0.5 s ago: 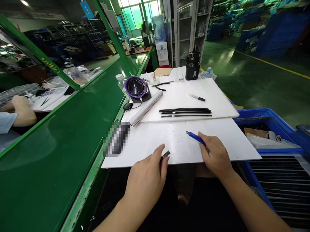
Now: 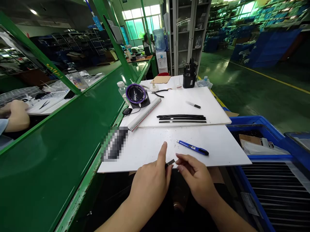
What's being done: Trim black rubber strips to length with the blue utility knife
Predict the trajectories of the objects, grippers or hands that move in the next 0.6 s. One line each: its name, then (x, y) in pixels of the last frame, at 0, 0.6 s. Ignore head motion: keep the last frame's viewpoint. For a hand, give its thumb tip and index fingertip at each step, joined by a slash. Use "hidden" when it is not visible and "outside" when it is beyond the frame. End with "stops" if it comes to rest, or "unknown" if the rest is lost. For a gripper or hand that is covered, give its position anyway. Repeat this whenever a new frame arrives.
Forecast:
black rubber strip: (169, 164) (116, 195)
left hand: (167, 165)/(164, 144) (156, 167)/(158, 167)
right hand: (181, 164)/(176, 155) (196, 152)/(193, 144)

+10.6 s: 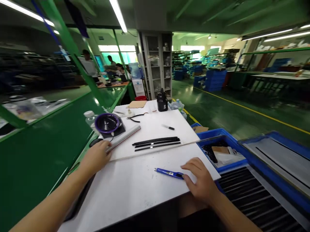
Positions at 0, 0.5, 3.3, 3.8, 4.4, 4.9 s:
blue utility knife: (170, 173) (168, 174) (195, 178) (181, 200) (163, 229) (151, 226)
black rubber strip: (158, 146) (160, 147) (128, 208) outside outside outside
left hand: (111, 150)/(111, 148) (142, 151)/(141, 152) (84, 228)/(97, 204) (75, 209)/(94, 208) (116, 227)/outside (120, 223)/outside
right hand: (187, 176)/(182, 171) (174, 176)/(168, 172) (184, 180)/(181, 179) unknown

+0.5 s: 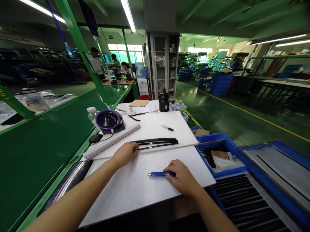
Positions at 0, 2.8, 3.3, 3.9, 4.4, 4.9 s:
blue utility knife: (162, 174) (187, 181) (171, 201) (151, 228) (141, 224) (126, 229)
black rubber strip: (156, 146) (116, 204) outside (95, 231) outside outside
left hand: (139, 149)/(139, 150) (73, 218)/(89, 196) (66, 200)/(85, 200) (105, 221)/outside (111, 218)/outside (113, 216)/outside
right hand: (168, 176)/(162, 173) (176, 181)/(173, 180) unknown

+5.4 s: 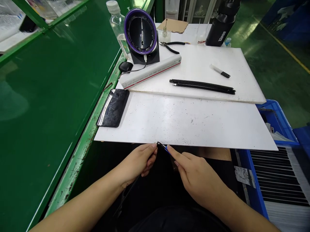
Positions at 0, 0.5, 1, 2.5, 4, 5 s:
black rubber strip: (129, 191) (127, 191) (130, 190) (130, 185) stops

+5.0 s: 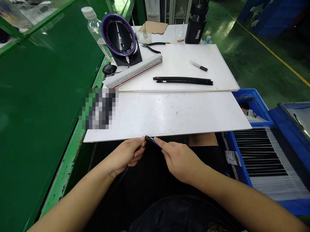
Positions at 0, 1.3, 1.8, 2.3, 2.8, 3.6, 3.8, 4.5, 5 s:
black rubber strip: (123, 175) (118, 178) (119, 178) (119, 178) (120, 178) (121, 176) (121, 176) (120, 176) (143, 138)

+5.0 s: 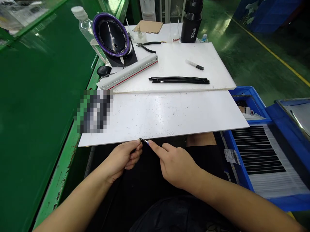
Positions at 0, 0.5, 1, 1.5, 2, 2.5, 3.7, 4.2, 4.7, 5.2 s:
blue utility knife: (149, 144) (148, 144) (149, 142) (149, 142) (149, 143) (149, 142) (149, 143) (149, 142) (153, 143) (207, 117)
black rubber strip: (140, 140) (140, 140) (140, 140) (140, 139) (140, 140) (140, 139) (141, 139) (140, 140) (139, 145) (127, 168)
left hand: (142, 140)/(138, 150) (141, 140)/(137, 150) (141, 140)/(137, 151) (142, 140)/(138, 150) (142, 140)/(138, 151) (142, 140)/(137, 151) (142, 140)/(137, 151) (142, 140)/(137, 150) (141, 144)/(136, 157) (134, 152)/(135, 176)
right hand: (163, 157)/(149, 141) (163, 155)/(149, 141) (163, 152)/(148, 139) (164, 153)/(149, 139) (164, 154)/(150, 141) (164, 154)/(149, 141) (163, 154)/(149, 140) (163, 155)/(150, 140) (163, 154)/(152, 140) (207, 126)/(208, 106)

